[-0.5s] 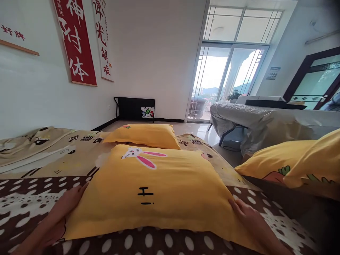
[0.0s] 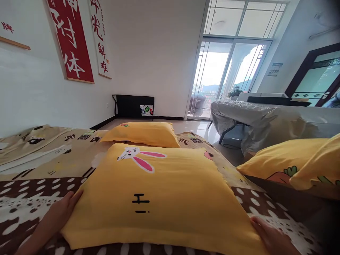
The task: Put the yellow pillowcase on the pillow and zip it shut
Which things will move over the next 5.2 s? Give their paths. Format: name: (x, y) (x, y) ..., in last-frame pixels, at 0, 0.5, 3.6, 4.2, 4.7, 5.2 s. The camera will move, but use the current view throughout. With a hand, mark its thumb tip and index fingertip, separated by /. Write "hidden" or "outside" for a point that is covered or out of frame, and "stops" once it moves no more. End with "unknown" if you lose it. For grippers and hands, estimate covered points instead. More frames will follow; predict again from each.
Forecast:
pillow in yellow rabbit-print pillowcase: (158, 191) (162, 189) (159, 177) (157, 185) stops
right hand: (252, 221)/(251, 228) (220, 169)/(219, 166) (200, 156)/(200, 159) (166, 164)/(163, 159) (175, 216)/(164, 195) (162, 182)/(158, 184)

